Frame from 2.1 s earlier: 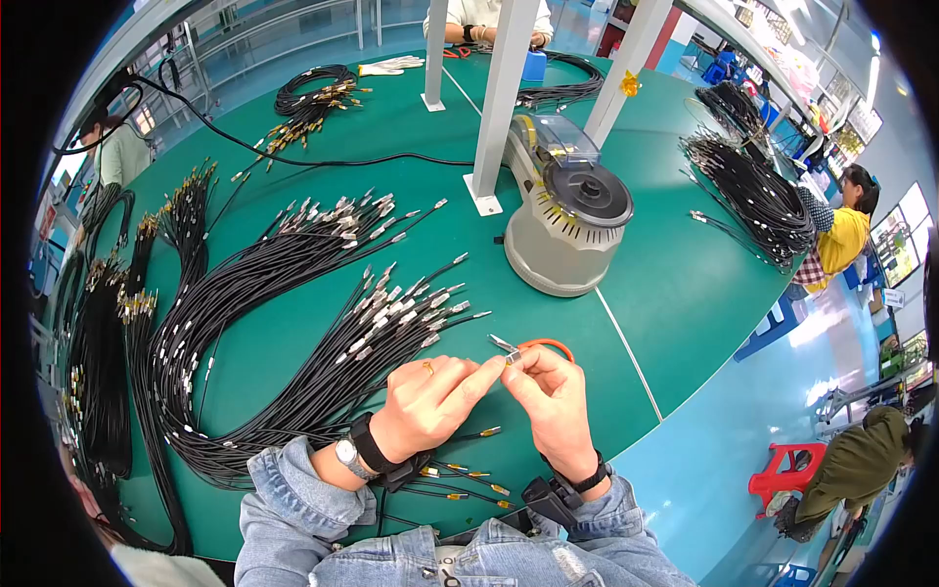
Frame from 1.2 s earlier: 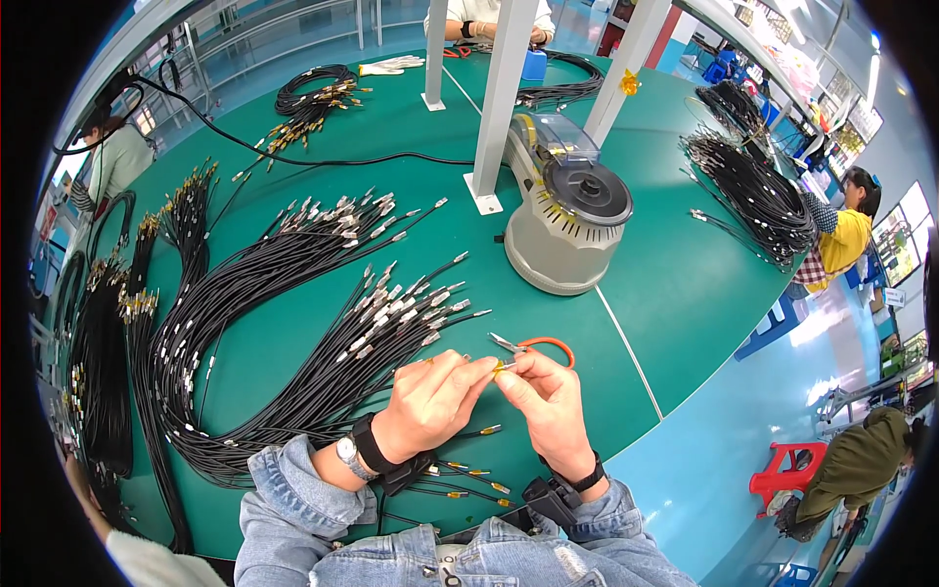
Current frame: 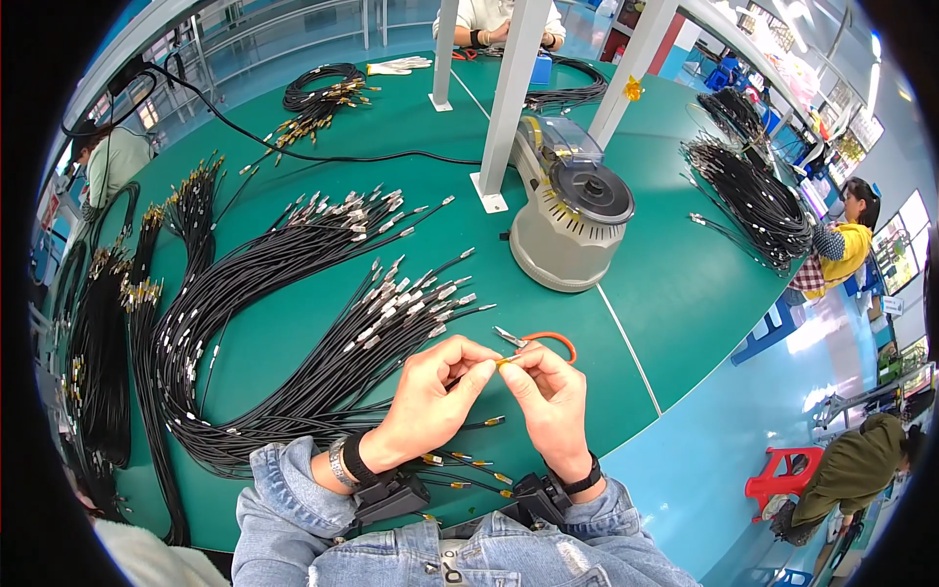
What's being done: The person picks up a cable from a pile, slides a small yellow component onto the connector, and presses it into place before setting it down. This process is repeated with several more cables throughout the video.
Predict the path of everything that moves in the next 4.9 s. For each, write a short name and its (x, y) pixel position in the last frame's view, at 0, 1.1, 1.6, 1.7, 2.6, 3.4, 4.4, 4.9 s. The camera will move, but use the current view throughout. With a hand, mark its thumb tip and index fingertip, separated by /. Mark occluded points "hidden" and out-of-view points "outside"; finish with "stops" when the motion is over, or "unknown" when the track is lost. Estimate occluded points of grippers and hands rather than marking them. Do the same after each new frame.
black cable with metal connector: (491, 364) (484, 365) (478, 355) (479, 357) (483, 361) (486, 366) (448, 359) (422, 373)
small yellow tape piece: (502, 361) (495, 363) (485, 352) (487, 352) (493, 356) (492, 361) (454, 356) (430, 359)
bunch of yellow-taped black cables: (445, 468) (445, 468) (445, 468) (445, 468) (445, 468) (445, 468) (445, 468) (386, 460)
left hand: (492, 369)/(494, 362) (485, 363)/(488, 360) (478, 364)/(469, 368) (479, 365)/(470, 369) (485, 367)/(475, 368) (480, 368)/(482, 382) (479, 392)/(478, 378) (369, 497)/(382, 445)
right hand: (505, 369)/(503, 371) (503, 370)/(504, 364) (508, 375)/(510, 372) (505, 373)/(508, 369) (499, 367)/(501, 364) (499, 371)/(500, 366) (530, 360)/(523, 358) (474, 480)/(469, 440)

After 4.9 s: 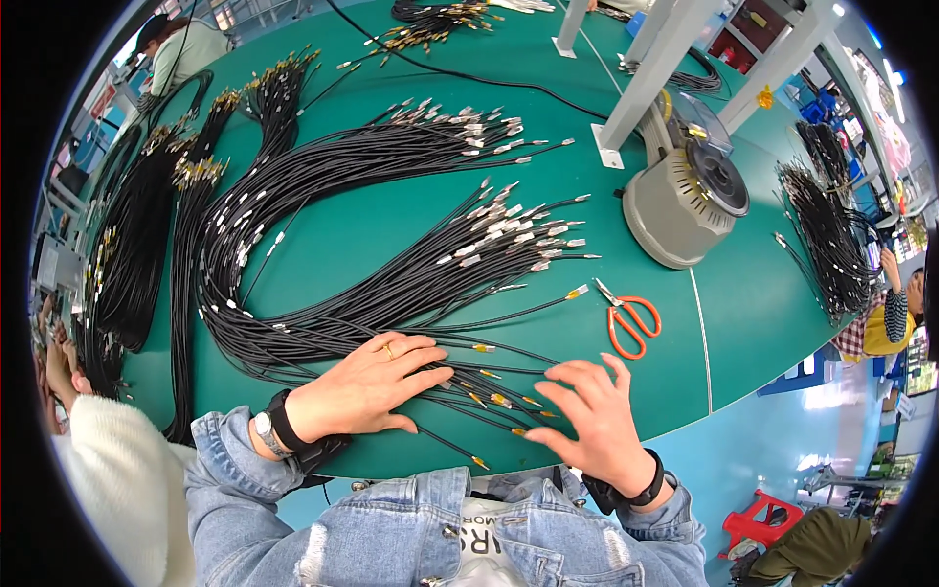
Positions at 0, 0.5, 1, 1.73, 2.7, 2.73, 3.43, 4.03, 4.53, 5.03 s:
black cable with metal connector: hidden hidden hidden hidden hidden hidden (544, 319) (615, 324) (613, 333) (614, 333)
small yellow tape piece: hidden hidden hidden hidden (661, 259) (640, 281) (552, 363) (627, 344) (620, 337) (620, 335)
bunch of yellow-taped black cables: (448, 390) (446, 370) (464, 346) (500, 340) (563, 389) stops
left hand: (415, 427)/(448, 374) (402, 397)/(429, 362) (418, 369)/(442, 344) (457, 394)/(484, 342) (474, 316)/(473, 309) (474, 315)/(473, 308) (534, 313)/(532, 300) (603, 330)/(616, 316) (589, 338)/(610, 328) (592, 338)/(608, 328)
right hand: (536, 431)/(547, 388) (530, 420)/(523, 386) (562, 354)/(541, 338) (690, 243)/(685, 239) (672, 251)/(665, 268) (648, 281)/(643, 296) (554, 372)/(548, 377) (626, 355)/(622, 360) (617, 348)/(611, 352) (619, 345)/(613, 350)

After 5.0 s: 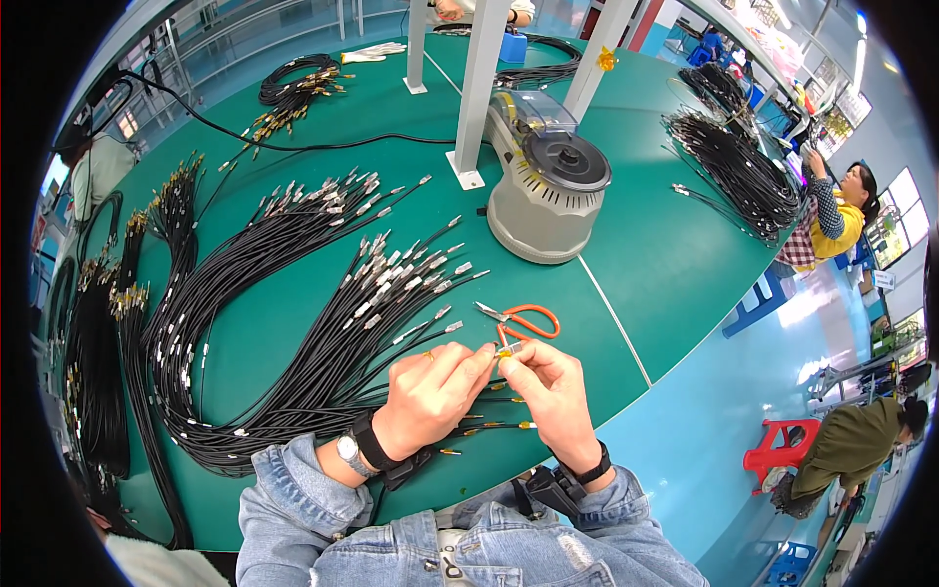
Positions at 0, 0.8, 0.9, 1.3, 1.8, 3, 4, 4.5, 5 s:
black cable with metal connector: (496, 354) (504, 355) (504, 355) (499, 361) (492, 362) (485, 358) (481, 373) (478, 374) (469, 389)
small yellow tape piece: (503, 354) (505, 357) (506, 357) (507, 359) (505, 359) (495, 352) (489, 371) hidden hidden
left hand: (479, 363)/(485, 351) (480, 372)/(503, 355) (481, 369)/(502, 351) (488, 363)/(499, 348) (493, 373)/(499, 353) (479, 367)/(477, 374) (474, 371)/(479, 403) (480, 390)/(477, 354) (450, 435)/(450, 394)
right hand: (504, 363)/(501, 370) (505, 364)/(501, 365) (506, 365)/(502, 365) (509, 372)/(504, 372) (508, 367)/(504, 366) (502, 374)/(502, 356) (492, 369)/(490, 360) (585, 269)/(570, 260) (549, 178)/(538, 182)

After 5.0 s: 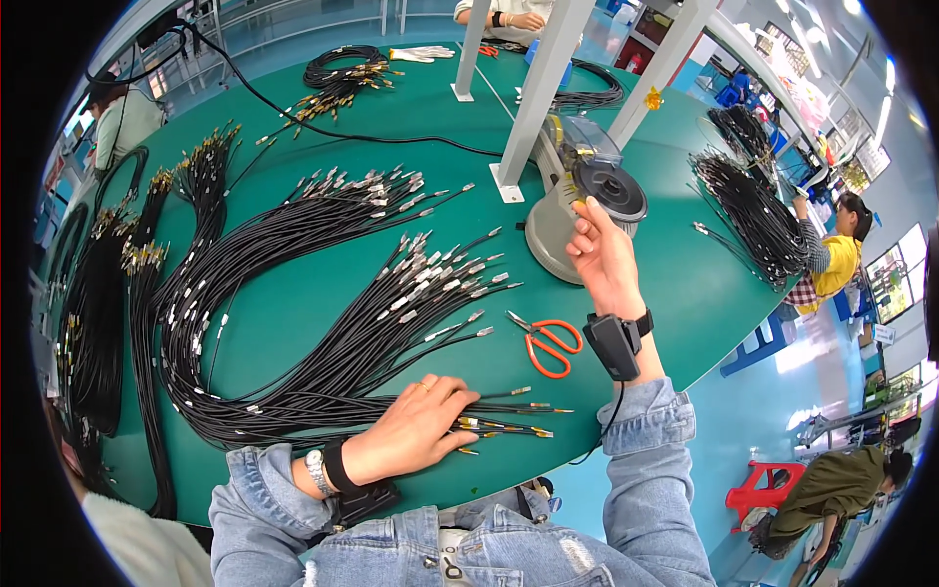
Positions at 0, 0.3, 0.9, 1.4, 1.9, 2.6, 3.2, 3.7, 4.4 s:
black cable with metal connector: hidden (458, 340) (463, 361) (490, 373) (487, 375) (496, 375) (503, 374) (489, 380) (491, 378)
small yellow tape piece: hidden hidden (533, 374) (504, 389) (501, 380) (504, 380) (504, 379) (502, 381) (509, 385)
left hand: (467, 437)/(473, 398) (428, 374)/(428, 352) (440, 372)/(434, 364) (488, 385)/(489, 366) (486, 383)/(483, 369) (477, 390)/(484, 382) (482, 388)/(498, 372) (488, 389)/(493, 374) (486, 385)/(487, 373)
right hand: (590, 205)/(578, 207) (594, 200)/(586, 204) (537, 378)/(534, 383) (505, 394)/(504, 401) stops

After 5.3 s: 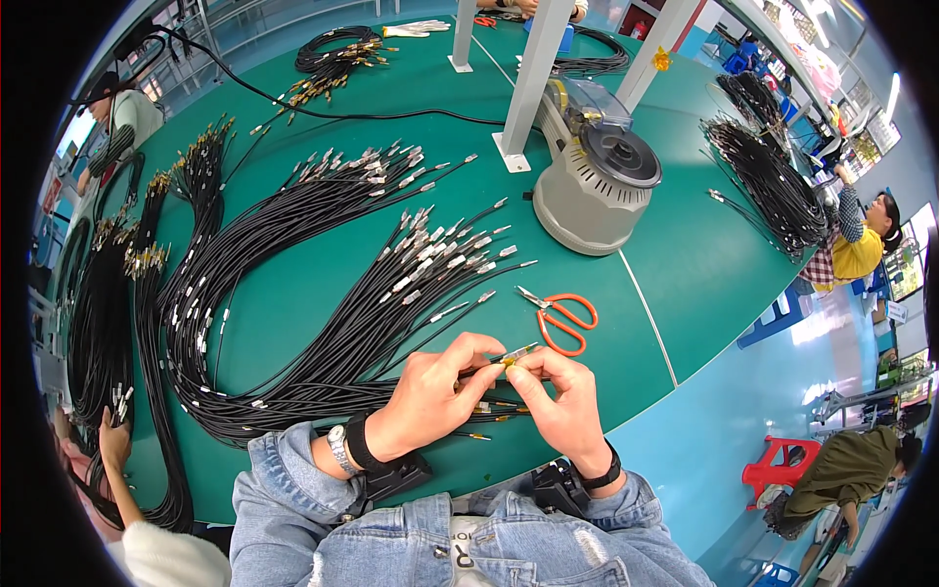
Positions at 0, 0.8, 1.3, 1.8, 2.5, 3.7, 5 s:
small yellow tape piece: (508, 362) (511, 362) (513, 361) (511, 362) (508, 364) (491, 346) (490, 349)
left hand: (493, 372)/(491, 351) (498, 375)/(496, 359) (494, 376)/(499, 363) (489, 376)/(499, 360) (487, 370)/(494, 357) (479, 356)/(482, 361) (478, 350)/(484, 376)
right hand: (512, 373)/(512, 375) (516, 370)/(517, 374) (516, 372)/(519, 376) (514, 371)/(520, 375) (513, 377)/(511, 376) (504, 372)/(499, 354) (497, 360)/(492, 358)

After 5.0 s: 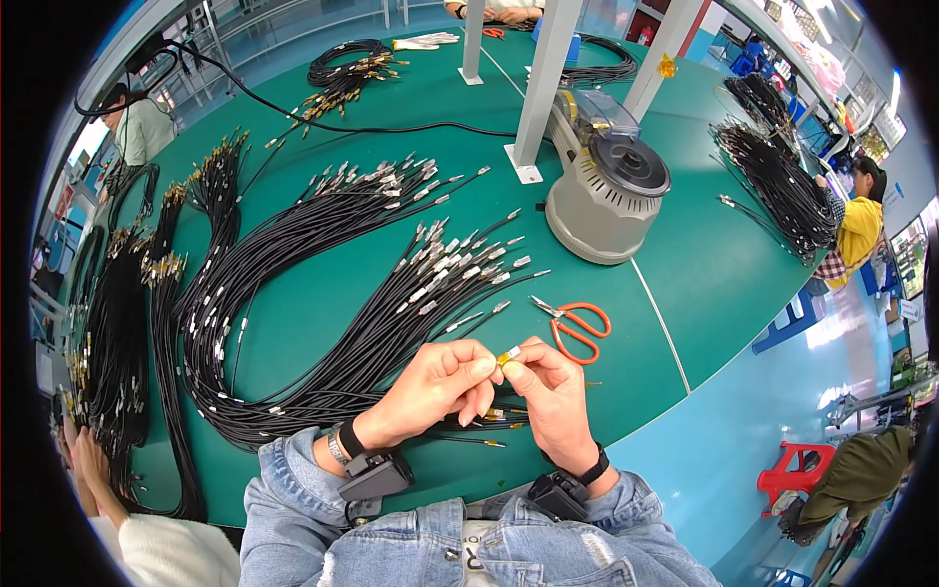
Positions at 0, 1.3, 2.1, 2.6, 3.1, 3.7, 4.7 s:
black cable with metal connector: (496, 364) (494, 356) (513, 395) hidden hidden hidden hidden
black cable with metal connector: hidden hidden (473, 321) (473, 321) (473, 321) (475, 334) (508, 365)
small yellow tape piece: (503, 358) (506, 356) (523, 402) hidden hidden hidden hidden
small yellow tape piece: hidden hidden hidden hidden (603, 151) (630, 187) (521, 374)
left hand: (491, 359)/(498, 384) (499, 359)/(503, 378) (511, 399)/(509, 388) (470, 353)/(464, 340) unknown
right hand: (510, 369)/(505, 366) (513, 358)/(504, 354) (570, 337)/(557, 334) (603, 171)/(587, 173) (615, 153)/(599, 146) (634, 200)/(624, 187) (523, 382)/(521, 390)

